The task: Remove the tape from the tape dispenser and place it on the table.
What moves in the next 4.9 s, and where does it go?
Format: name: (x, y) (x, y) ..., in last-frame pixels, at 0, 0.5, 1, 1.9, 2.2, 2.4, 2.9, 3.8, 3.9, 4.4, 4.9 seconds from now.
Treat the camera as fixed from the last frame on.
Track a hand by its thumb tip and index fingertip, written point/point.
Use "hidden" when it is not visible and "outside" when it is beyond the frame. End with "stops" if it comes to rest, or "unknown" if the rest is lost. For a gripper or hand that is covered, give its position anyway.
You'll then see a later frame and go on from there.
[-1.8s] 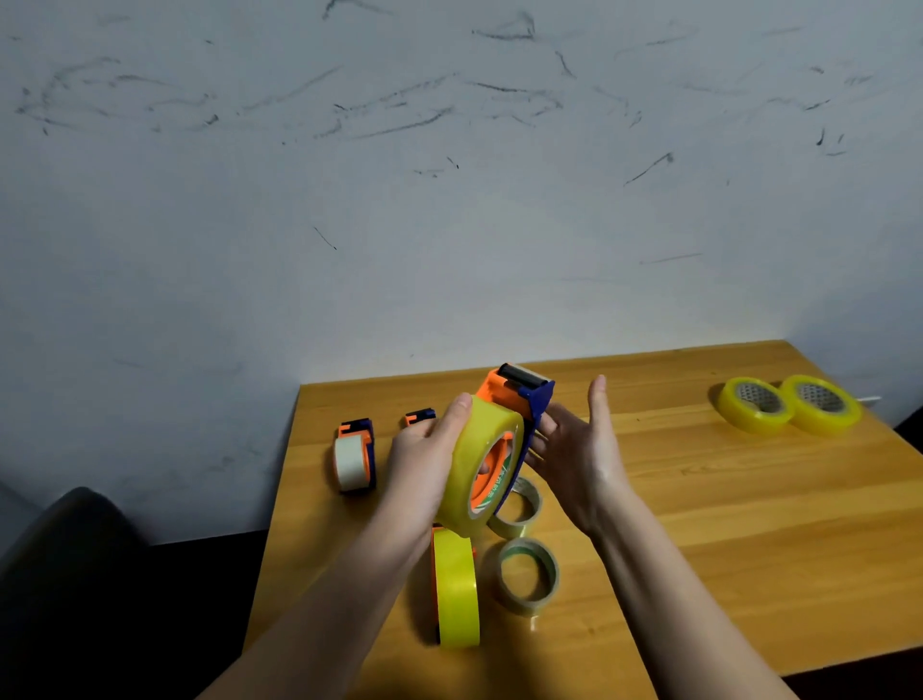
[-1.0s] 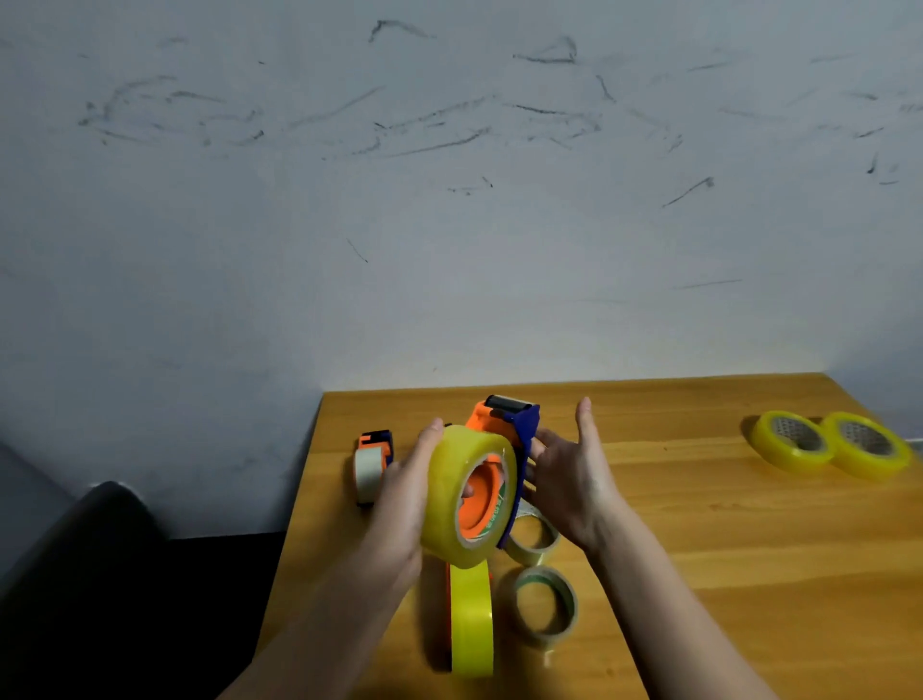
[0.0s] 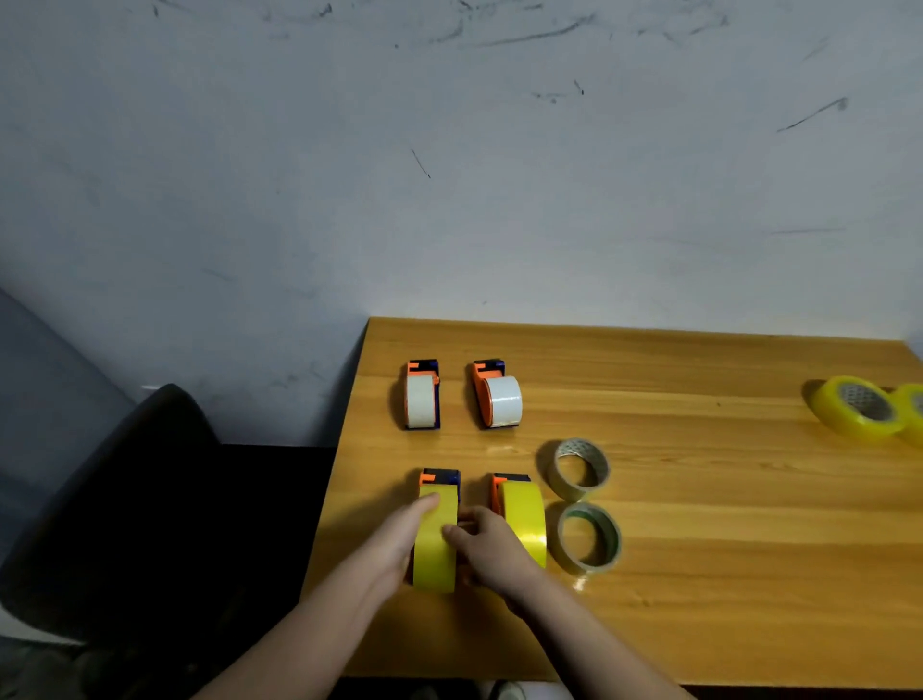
orange and blue tape dispenser: (492, 387) (492, 387) (492, 387) (492, 387) (499, 375) (515, 375) (540, 325) (569, 326) (573, 326) (567, 323) (552, 344)
thin whitish tape roll: (503, 401) (503, 401) (503, 401) (503, 401) (506, 391) (504, 377) (514, 358) (553, 356) (559, 357) (554, 348) (544, 365)
left hand: (438, 498)/(455, 518) (428, 491)/(437, 510) (398, 444)/(383, 462) (500, 387)/(484, 395) (510, 374)/(502, 380) (505, 355)/(505, 360) (497, 305)/(528, 337) (534, 310)/(572, 326) (540, 309)/(565, 327) (547, 300)/(560, 313) (509, 320)/(519, 331)
right hand: (441, 522)/(451, 511) (436, 520)/(441, 504) (471, 458)/(469, 456) (543, 402)/(541, 395) (528, 390)/(531, 394) (518, 360)/(534, 350) (503, 380)/(542, 316) (575, 361)/(592, 306) (585, 359)/(595, 306) (537, 371)/(575, 297) (545, 362)/(555, 315)

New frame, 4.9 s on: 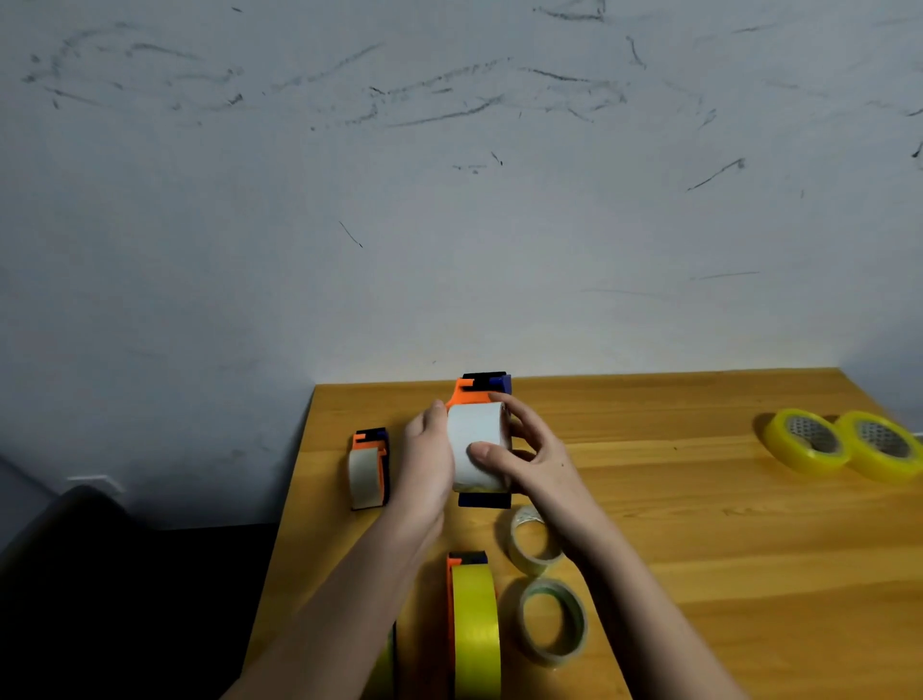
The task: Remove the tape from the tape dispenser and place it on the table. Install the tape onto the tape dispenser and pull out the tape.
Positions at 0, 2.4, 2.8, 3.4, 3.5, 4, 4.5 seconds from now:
orange and blue tape dispenser: (482, 426) hidden (461, 457) (479, 482) (480, 489) (484, 482) (458, 486)
thin whitish tape roll: (477, 446) hidden (518, 468) stops

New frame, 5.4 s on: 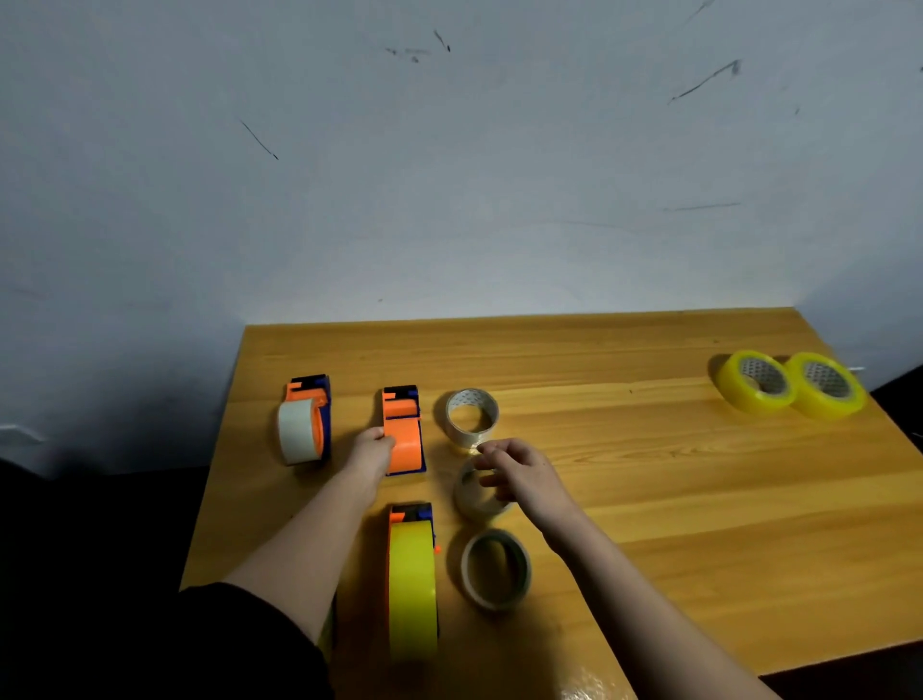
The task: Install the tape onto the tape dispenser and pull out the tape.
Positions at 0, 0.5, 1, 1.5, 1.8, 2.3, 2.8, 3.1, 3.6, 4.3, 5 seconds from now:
thick yellow tape roll: (757, 381) (757, 381) (757, 381) (757, 381) (757, 381) (757, 381) (757, 381) (757, 381) (751, 380) (780, 381) (687, 399)
left hand: (391, 438)/(384, 428) (397, 410)/(382, 394) (532, 440)/(512, 416) (615, 432)/(595, 411) (669, 414)/(644, 395) (766, 405)/(738, 393) (772, 395)/(748, 380) (769, 399)/(745, 388) (764, 396)/(739, 390) (768, 398)/(736, 386) (666, 397)/(631, 392)
right hand: (486, 447)/(479, 450) (516, 440)/(510, 444) (634, 443)/(623, 441) (729, 450)/(720, 449) (775, 427)/(764, 427) (823, 402)/(812, 397) (812, 402)/(806, 375) (790, 402)/(781, 369) (766, 401)/(759, 374) (801, 410)/(791, 374) (697, 439)/(696, 372)

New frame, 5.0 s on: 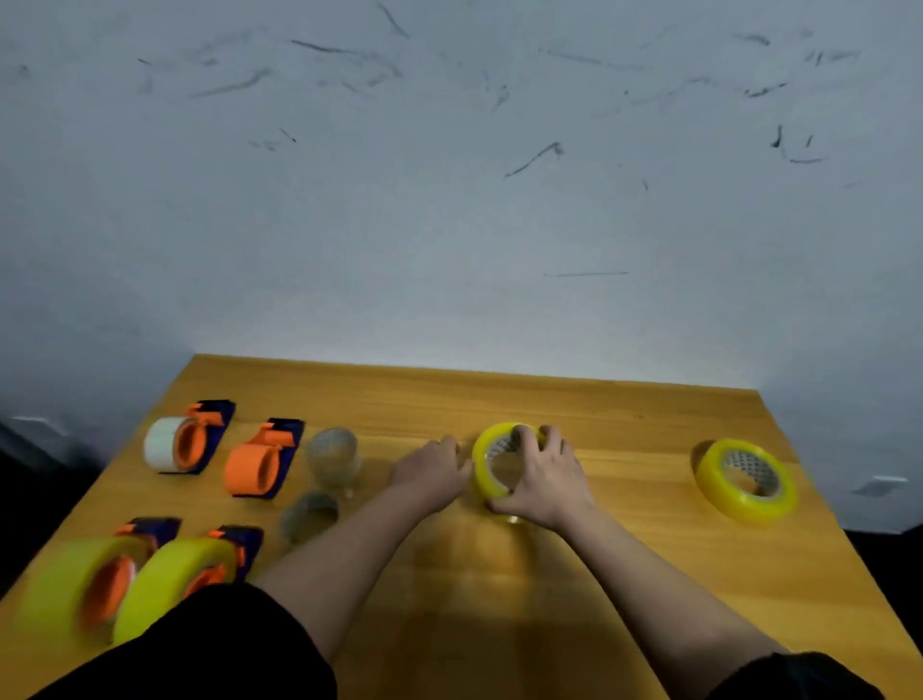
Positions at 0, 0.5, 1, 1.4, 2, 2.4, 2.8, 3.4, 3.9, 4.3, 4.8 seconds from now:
orange and blue tape dispenser: (263, 460) (263, 460) (263, 460) (263, 460) (262, 461) (255, 460) (237, 420) (186, 392) (187, 418) (168, 393) (157, 394)
thick yellow tape roll: (509, 462) (408, 435) (352, 418) (309, 421) (307, 424) (296, 410) (258, 389) (191, 393) (163, 404) (148, 394) (119, 400)
left hand: (471, 455)/(452, 447) (380, 427)/(370, 431) (309, 420)/(311, 429) (202, 420)/(209, 426) (218, 449)/(221, 452) (221, 445)/(223, 449) (180, 388)/(204, 389) (111, 356)/(143, 348) (125, 368)/(163, 367) (67, 343)/(136, 356) (58, 360)/(118, 377)
right hand: (485, 502)/(516, 434) (378, 477)/(414, 419) (304, 458)/(324, 430) (269, 444)/(287, 422) (260, 433)/(292, 408) (250, 417)/(284, 398) (227, 373)/(254, 372) (157, 350)/(206, 362) (139, 365)/(149, 382) (64, 381)/(184, 352) (23, 392)/(167, 349)

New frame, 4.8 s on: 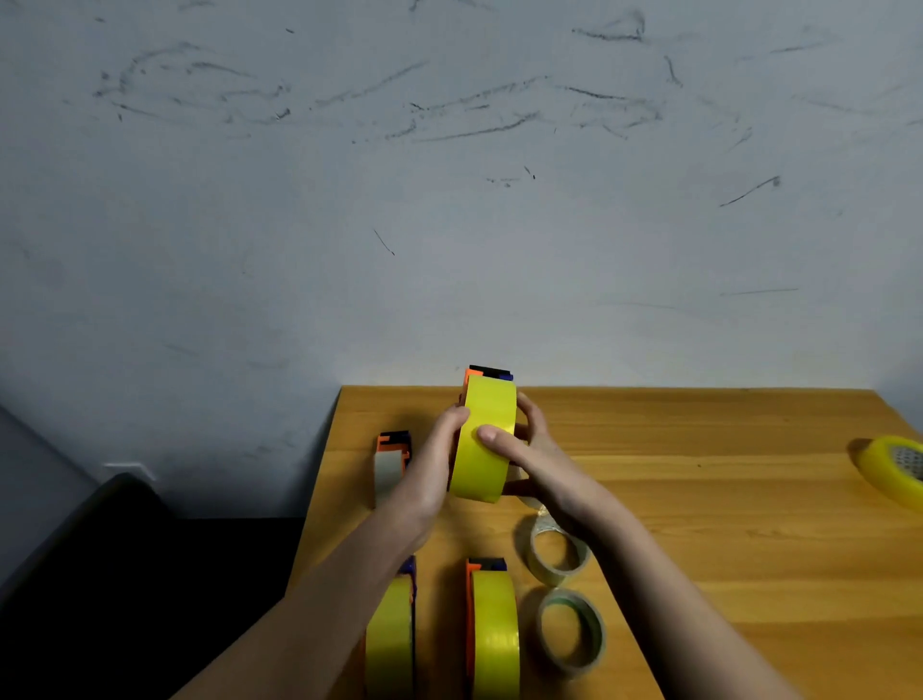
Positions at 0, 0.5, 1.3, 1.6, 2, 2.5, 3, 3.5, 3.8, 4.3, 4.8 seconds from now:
orange and blue tape dispenser: (479, 430) (482, 418) (488, 407) (485, 409) (485, 406) (474, 408) (454, 385) (457, 390) (462, 395) (460, 404) (460, 403)
thick yellow tape roll: (485, 439) (467, 428) (479, 417) (478, 416) (477, 414) (472, 420) (482, 417) (485, 424) (488, 428) (485, 436) (481, 437)
left hand: (469, 403)/(501, 416) (451, 395)/(484, 423) (466, 392)/(488, 414) (467, 396)/(497, 400) (465, 390)/(486, 400) (435, 358)/(495, 387) (451, 399)/(456, 397) (455, 399)/(464, 414) (460, 405)/(467, 412) (453, 409)/(470, 424) (446, 396)/(461, 428)
right hand: (479, 437)/(502, 385) (444, 461)/(502, 368) (462, 434)/(510, 359) (467, 428)/(506, 360) (463, 426)/(507, 359) (460, 420)/(506, 331) (467, 411)/(489, 344) (496, 403)/(494, 360) (472, 418)/(494, 363) (479, 421)/(491, 375) (496, 409)/(490, 378)

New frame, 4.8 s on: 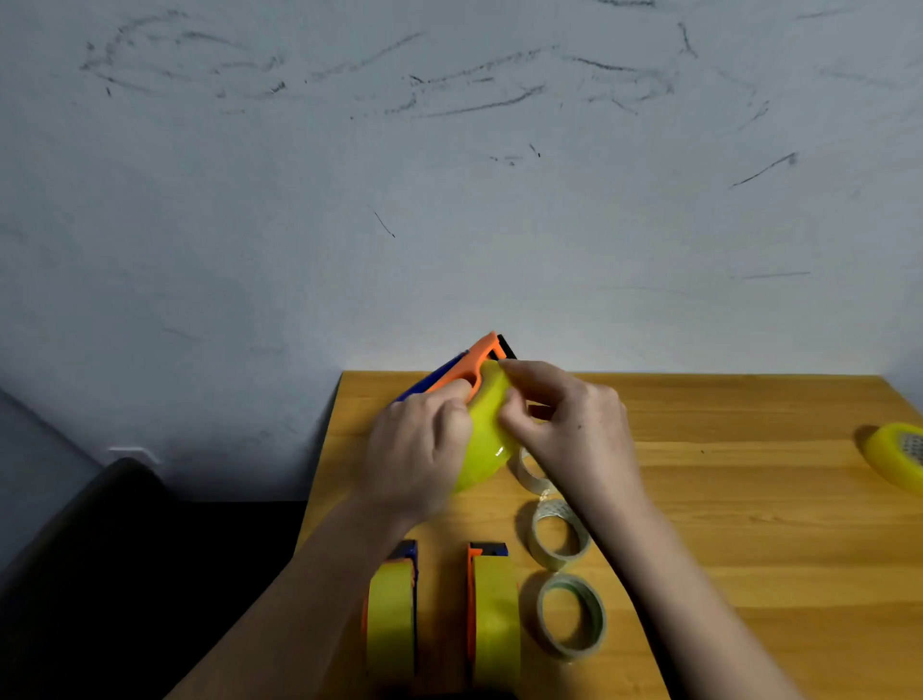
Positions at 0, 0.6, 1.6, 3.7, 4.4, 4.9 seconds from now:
left hand: (447, 381)/(463, 413) (451, 397)/(468, 410) (447, 408)/(454, 404) (470, 401)/(457, 393) (433, 377)/(438, 366) (482, 353)/(475, 414)
right hand: (498, 394)/(492, 362) (469, 405)/(488, 355) (521, 409)/(486, 366) (477, 398)/(476, 391) (479, 389)/(501, 397) (515, 370)/(519, 379)

